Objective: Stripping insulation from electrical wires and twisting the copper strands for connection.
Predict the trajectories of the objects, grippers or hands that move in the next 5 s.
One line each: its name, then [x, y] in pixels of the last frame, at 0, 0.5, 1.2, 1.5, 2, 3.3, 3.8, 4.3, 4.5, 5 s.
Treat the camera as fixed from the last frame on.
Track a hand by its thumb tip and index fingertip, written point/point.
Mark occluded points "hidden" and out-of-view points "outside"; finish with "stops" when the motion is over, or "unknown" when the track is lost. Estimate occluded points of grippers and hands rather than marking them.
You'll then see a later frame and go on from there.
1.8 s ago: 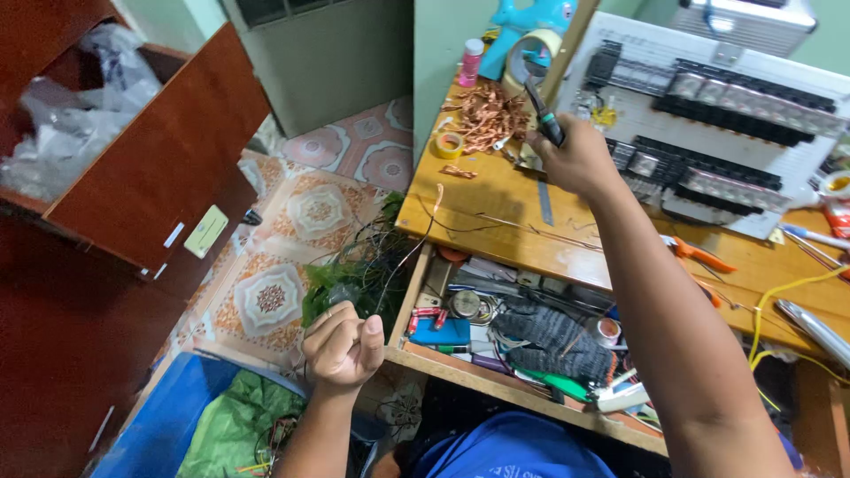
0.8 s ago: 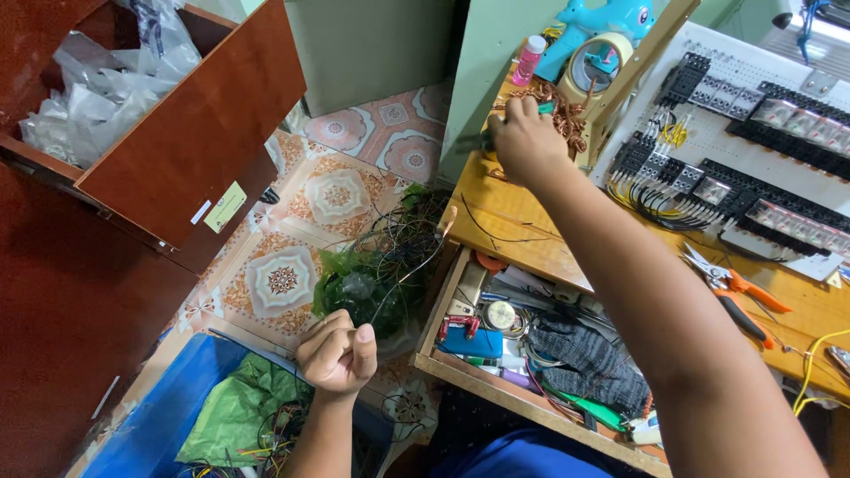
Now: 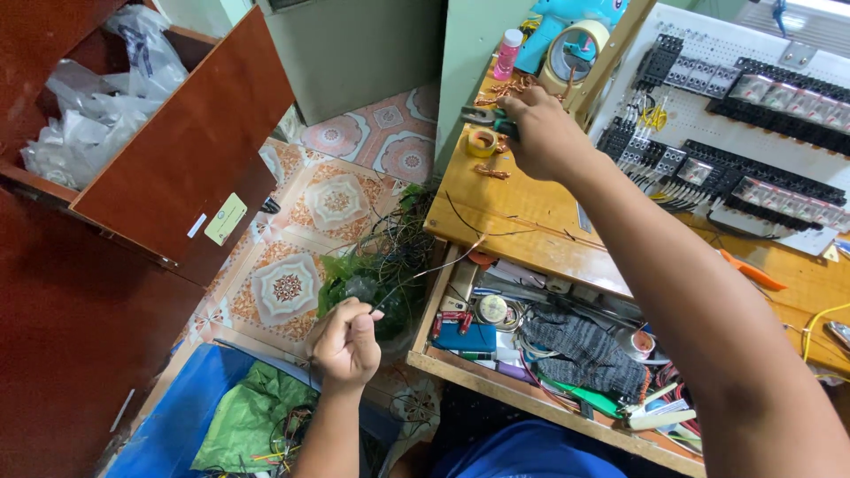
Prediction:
green and black pliers: [499, 122] [735, 201] outside outside outside stops
black wire with stripped copper end: [386, 297] [488, 248] [698, 238] [673, 238] [655, 254] [653, 257] stops
left hand: [362, 319]/[370, 312] [462, 272]/[472, 273] [688, 238]/[676, 250] [658, 237]/[656, 247] [635, 251]/[630, 252] [630, 241]/[632, 250] stops
right hand: [505, 138]/[502, 96] [705, 222]/[723, 183] outside outside [694, 278]/[708, 273] [695, 296]/[704, 273] [713, 327]/[707, 301] [681, 305]/[700, 267] [675, 295]/[696, 266] [678, 296]/[690, 283]

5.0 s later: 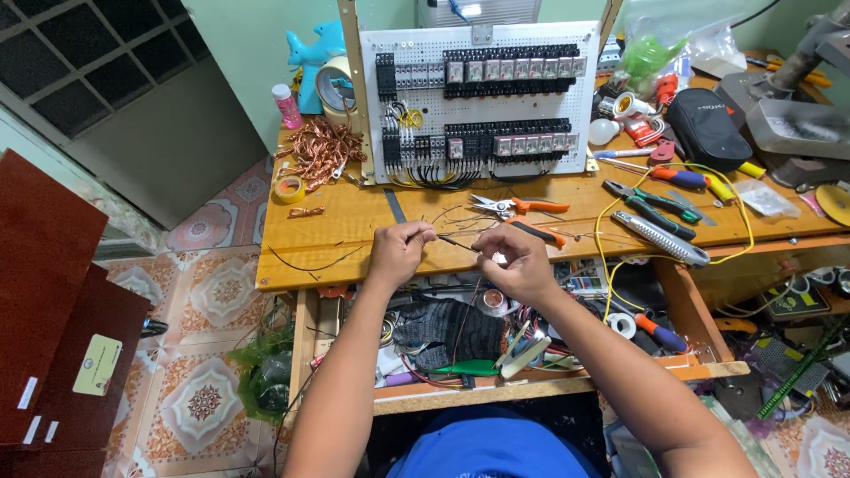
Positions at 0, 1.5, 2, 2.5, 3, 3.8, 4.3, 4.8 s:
black wire with stripped copper end: [449, 240] [445, 241] [443, 242] [448, 210] [446, 229] [457, 234] stops
left hand: [432, 229]/[438, 234] [424, 225]/[429, 231] [424, 224]/[429, 230] [419, 231]/[418, 211] [447, 235]/[449, 233] [451, 240]/[451, 241] [452, 241]/[452, 242] [454, 246]/[452, 246]
right hand: [473, 260]/[472, 247] [485, 278]/[485, 268] [490, 280]/[489, 266] [497, 214]/[493, 195] [452, 219]/[448, 201] [456, 241]/[472, 202] [457, 240]/[473, 201] [458, 244]/[468, 208]

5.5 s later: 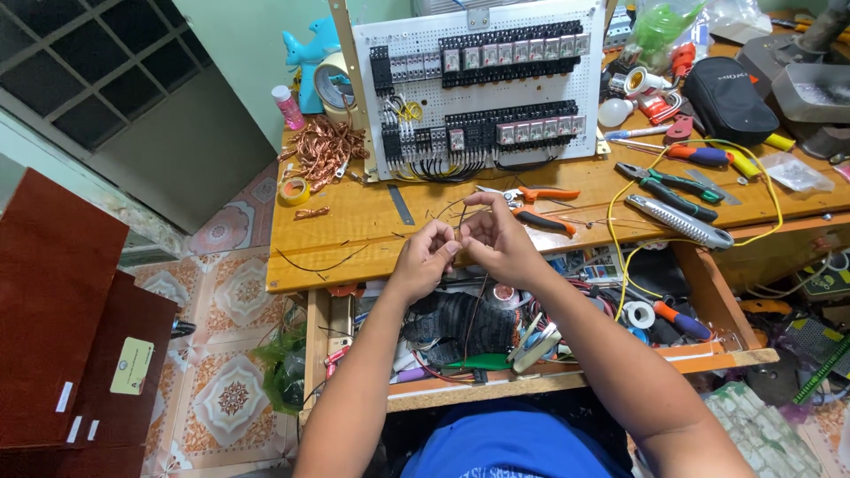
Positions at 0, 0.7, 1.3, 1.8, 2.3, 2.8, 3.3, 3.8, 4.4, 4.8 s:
black wire with stripped copper end: [458, 239] [444, 238] [429, 241] [437, 240] [426, 251] [429, 249] [431, 250] [427, 253] [428, 248] [431, 244]
left hand: [458, 242]/[457, 244] [449, 226]/[453, 229] [421, 214]/[429, 223] [428, 216]/[436, 226] [417, 217]/[425, 226] [421, 215]/[430, 225] [426, 217]/[435, 230] [421, 216]/[430, 229] [407, 211]/[423, 222] [415, 209]/[429, 225]
right hand: [464, 243]/[466, 203] [449, 247]/[456, 201] [445, 254]/[444, 217] [445, 255]/[447, 257] [434, 260]/[435, 262] [440, 255]/[437, 257] [438, 250]/[446, 265] [436, 267]/[449, 280] [435, 260]/[435, 267] [439, 255]/[444, 269]

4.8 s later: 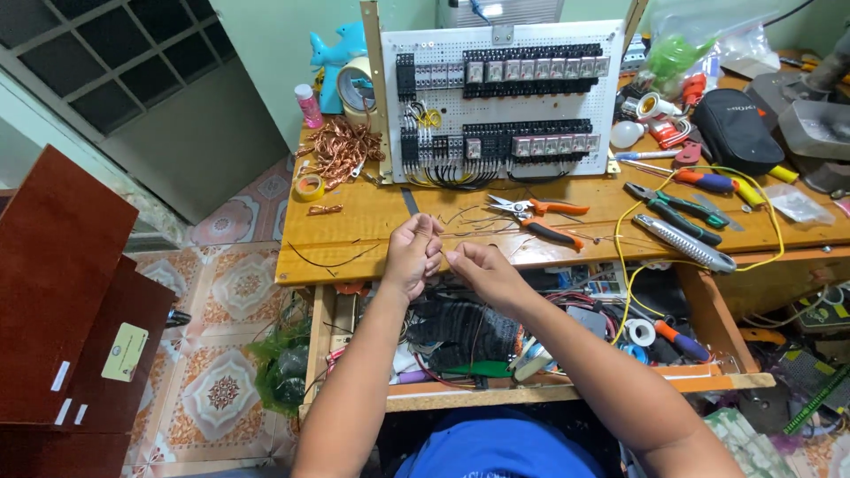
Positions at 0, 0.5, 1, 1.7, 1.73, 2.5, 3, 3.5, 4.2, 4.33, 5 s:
black wire with stripped copper end: [440, 247] [435, 259] [427, 262] [439, 249] [438, 251] [429, 247] [435, 254] [437, 259] [441, 268] [444, 270] [430, 254]
left hand: [427, 212]/[439, 229] [427, 215]/[437, 239] [414, 214]/[426, 236] [425, 218]/[437, 236] [424, 218]/[436, 236] [406, 209]/[418, 223] [413, 210]/[429, 213] [428, 215]/[441, 220] [426, 216]/[441, 229] [430, 217]/[443, 233] [399, 209]/[412, 222]
right hand: [447, 258]/[451, 272] [440, 265]/[442, 276] [439, 280]/[440, 286] [439, 248]/[433, 256] [438, 251]/[433, 259] [452, 257]/[442, 267] [456, 254]/[454, 260] [445, 273]/[443, 273] [455, 271]/[452, 274] [452, 266]/[456, 278] [458, 256]/[453, 263]

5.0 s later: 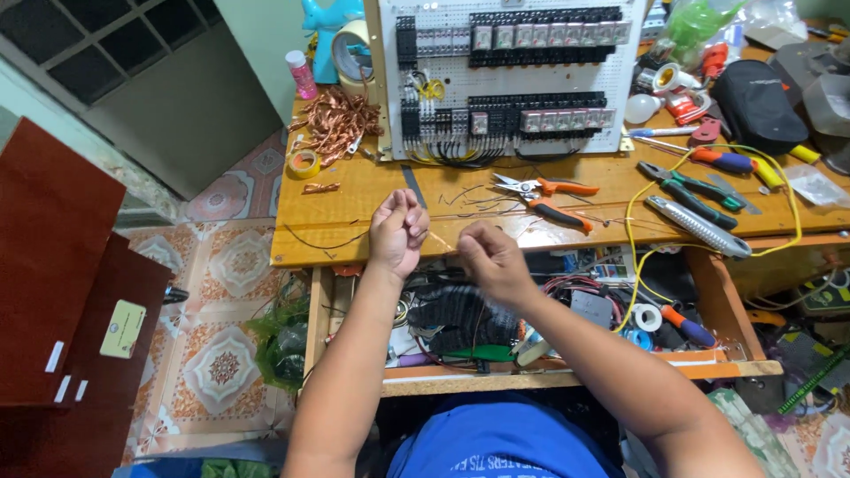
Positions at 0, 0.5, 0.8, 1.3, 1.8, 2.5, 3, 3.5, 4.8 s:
black wire with stripped copper end: [432, 235] [428, 231] [436, 238] [435, 245] [445, 249] [441, 248] [420, 261] [431, 240] [443, 250]
left hand: [399, 187]/[412, 201] [391, 187]/[408, 197] [409, 189]/[425, 202] [413, 189]/[430, 203] [429, 195]/[441, 213] [422, 192]/[435, 209] [390, 185]/[404, 197] [401, 188]/[416, 200] [429, 202]/[444, 217]
right hand: [461, 238]/[455, 245] [509, 199]/[507, 190] [477, 228]/[478, 220] [455, 251]/[455, 249] [468, 231]/[468, 236] [451, 253]/[454, 255] [454, 278]/[455, 282] [507, 195]/[503, 178] [451, 255]/[450, 258]

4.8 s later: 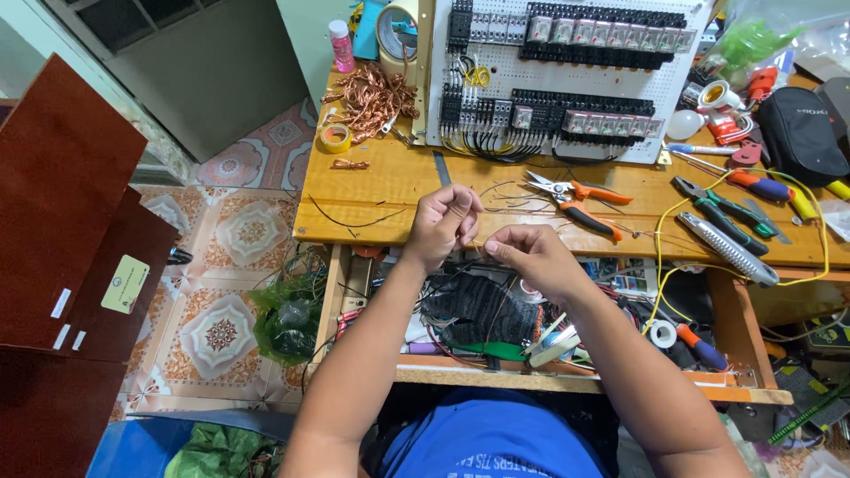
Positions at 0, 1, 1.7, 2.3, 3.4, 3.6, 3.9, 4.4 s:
black wire with stripped copper end: [475, 242] [450, 237] [468, 235] [467, 234] [463, 237] [451, 241] [460, 224] [468, 239]
left hand: [468, 191]/[480, 208] [431, 168]/[444, 182] [456, 180]/[468, 196] [457, 179]/[469, 196] [444, 174]/[457, 190] [430, 166]/[444, 181] [433, 169]/[447, 182] [453, 181]/[465, 196]
right hand: [484, 247]/[482, 250] [500, 256]/[492, 262] [484, 250]/[483, 239] [487, 240]/[489, 241] [494, 252]/[494, 262] [510, 249]/[505, 263] [587, 175]/[567, 183] [482, 251]/[482, 244]

